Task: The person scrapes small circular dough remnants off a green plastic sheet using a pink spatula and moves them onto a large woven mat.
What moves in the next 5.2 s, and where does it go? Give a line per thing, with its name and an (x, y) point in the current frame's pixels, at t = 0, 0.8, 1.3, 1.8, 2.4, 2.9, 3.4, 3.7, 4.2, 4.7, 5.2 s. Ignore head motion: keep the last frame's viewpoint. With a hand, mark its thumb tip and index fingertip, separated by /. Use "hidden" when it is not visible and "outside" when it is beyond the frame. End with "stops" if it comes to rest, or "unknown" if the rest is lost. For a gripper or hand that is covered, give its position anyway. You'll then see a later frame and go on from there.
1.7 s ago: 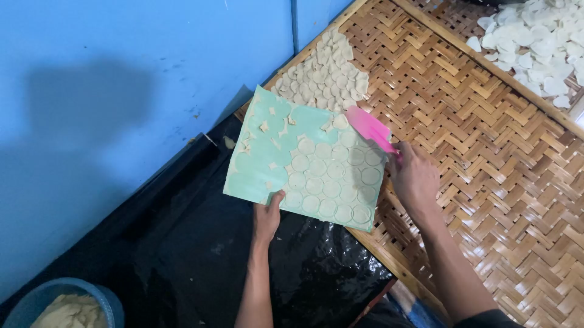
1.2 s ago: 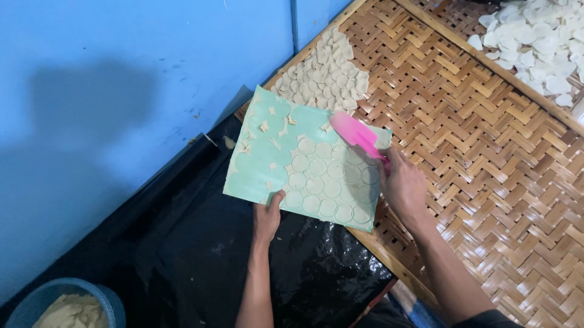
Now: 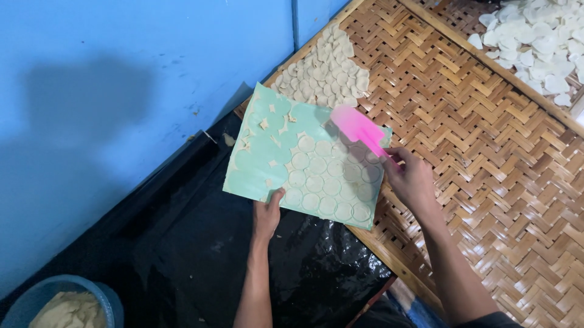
pink spatula: (362, 131) (371, 132) (371, 133) (333, 149) (312, 166) (315, 166) (328, 137) (370, 76) (378, 64) (347, 119) (339, 137)
small dough circle: (340, 119) (340, 119) (345, 115) (303, 139) (280, 168) (284, 163) (299, 127) (345, 59) (349, 56) stops
left hand: (281, 190)/(280, 180) (282, 191)/(279, 180) (280, 191)/(279, 180) (280, 192)/(278, 180) (273, 183)/(269, 176) (268, 182)/(264, 176) (270, 182)/(264, 176) (272, 181)/(266, 174) (277, 186)/(269, 176) (275, 190)/(274, 182) (275, 190)/(276, 184)
right hand: (384, 160)/(389, 152) (391, 154)/(392, 148) (396, 158)/(393, 158) (367, 170)/(359, 168) (344, 180)/(342, 179) (348, 180)/(344, 181) (359, 160)/(355, 161) (384, 101)/(387, 100) (392, 84)/(396, 81) (375, 143)/(372, 134) (367, 158)/(366, 149)

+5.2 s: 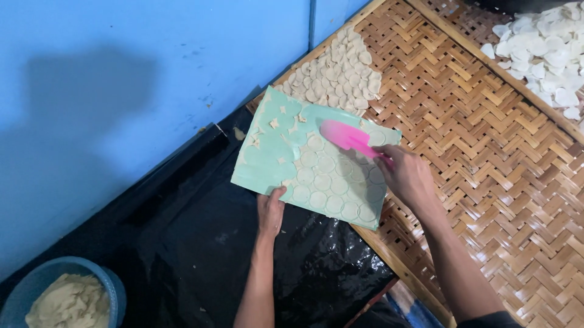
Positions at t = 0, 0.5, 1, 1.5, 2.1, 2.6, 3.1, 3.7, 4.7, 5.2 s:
pink spatula: (350, 138) (342, 134) (374, 132) (348, 147) (351, 136) (392, 72) (400, 69) (349, 158) (345, 158) (344, 159)
small dough circle: (333, 149) (333, 149) (333, 149) (329, 137) (323, 122) (369, 59) stops
right hand: (378, 161)/(377, 152) (371, 153)/(369, 145) (397, 157)/(399, 149) (375, 168)/(373, 159) (378, 160)/(374, 159) (407, 93)/(411, 90) (425, 99)/(415, 79) (379, 183)/(374, 171) (373, 183)/(368, 170) (374, 184)/(367, 168)

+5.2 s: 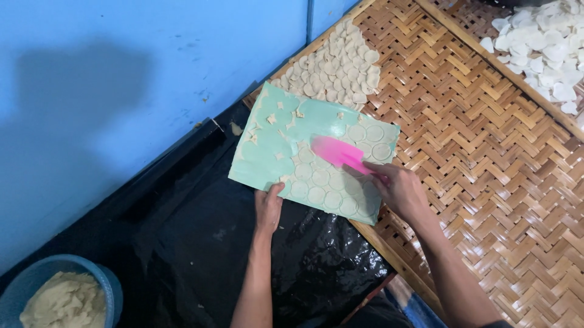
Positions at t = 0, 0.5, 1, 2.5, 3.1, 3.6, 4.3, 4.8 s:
pink spatula: (342, 155) (343, 151) (337, 156) (405, 78) (380, 138) (333, 172) (292, 177) (303, 168)
small dough circle: (307, 155) (307, 155) (309, 153) (375, 66) stops
left hand: (281, 184)/(282, 177) (282, 185)/(284, 180) (281, 185)/(283, 180) (281, 184)/(280, 184) (282, 187)/(284, 174) (261, 177)/(266, 170) (270, 179)/(270, 174) (267, 179)/(263, 171)
right hand: (372, 180)/(366, 164) (372, 175)/(366, 163) (370, 177)/(365, 164) (416, 106)/(420, 95) (399, 174)/(398, 155) (365, 203)/(360, 186) (339, 192)/(316, 178) (335, 195)/(325, 178)

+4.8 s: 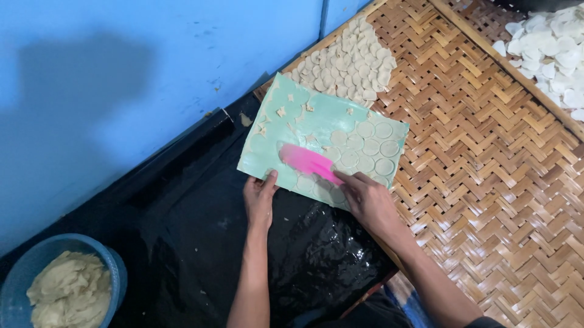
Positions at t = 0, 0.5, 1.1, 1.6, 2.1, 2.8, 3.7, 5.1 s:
pink spatula: (311, 163) (303, 175) (308, 160) (315, 155) (288, 187) (289, 187) (290, 184) (372, 151)
left hand: (274, 172)/(271, 165) (281, 176)/(272, 167) (271, 171)/(258, 161) (277, 166)/(267, 161) (234, 161)/(262, 156) (250, 162)/(272, 154) (259, 167)/(282, 160) (289, 184)/(292, 179)
right hand: (342, 192)/(332, 174) (350, 188)/(323, 172) (348, 178)/(333, 165) (347, 182)/(341, 167) (326, 212)/(319, 194) (323, 216)/(317, 202) (321, 212)/(315, 196) (394, 179)/(391, 166)

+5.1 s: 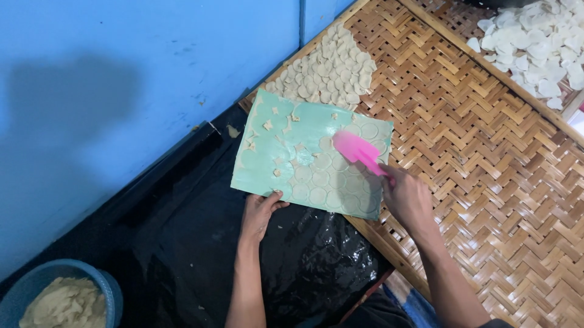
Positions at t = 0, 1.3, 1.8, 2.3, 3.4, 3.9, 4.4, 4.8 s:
pink spatula: (360, 152) (397, 82) (386, 137) (336, 170) (353, 153) (348, 166) (342, 168) (391, 101)
small dough circle: hidden hidden hidden hidden (317, 160) (317, 160) (315, 157) (369, 81)
left hand: (280, 191)/(283, 185) (278, 189)/(286, 191) (283, 196)/(292, 190) (281, 197)/(289, 197) stops
right hand: (383, 178)/(379, 165) (410, 112)/(411, 99) (404, 174)/(406, 157) (367, 198)/(360, 182) (381, 185)/(378, 168) (375, 195)/(372, 181) (375, 198)/(370, 186) (406, 135)/(406, 126)

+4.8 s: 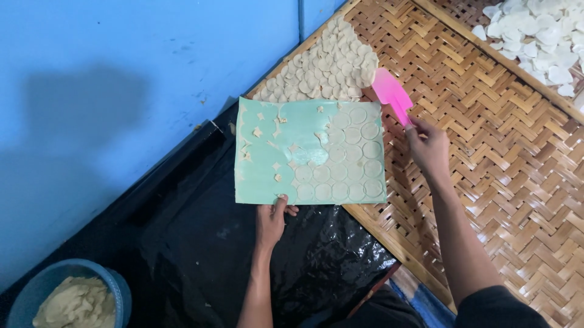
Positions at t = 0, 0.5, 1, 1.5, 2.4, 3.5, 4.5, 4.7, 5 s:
pink spatula: (392, 94) (397, 88) (387, 139) (382, 144) (377, 145) (405, 95) (369, 130) (366, 132) (378, 112)
small dough circle: (352, 135) (352, 135) (352, 135) (352, 135) (347, 132) (369, 90) (369, 90) (369, 90) hidden
small dough circle: (341, 121) (341, 121) (341, 121) (341, 121) (341, 121) (341, 121) (341, 121) (338, 122) (351, 95)
right hand: (408, 127)/(408, 119) (415, 119)/(415, 103) (408, 173)/(408, 159) (406, 171)/(403, 159) (408, 177)/(402, 166) (424, 132)/(422, 116) (390, 152)/(391, 142) (394, 160)/(392, 149) (403, 144)/(398, 136)

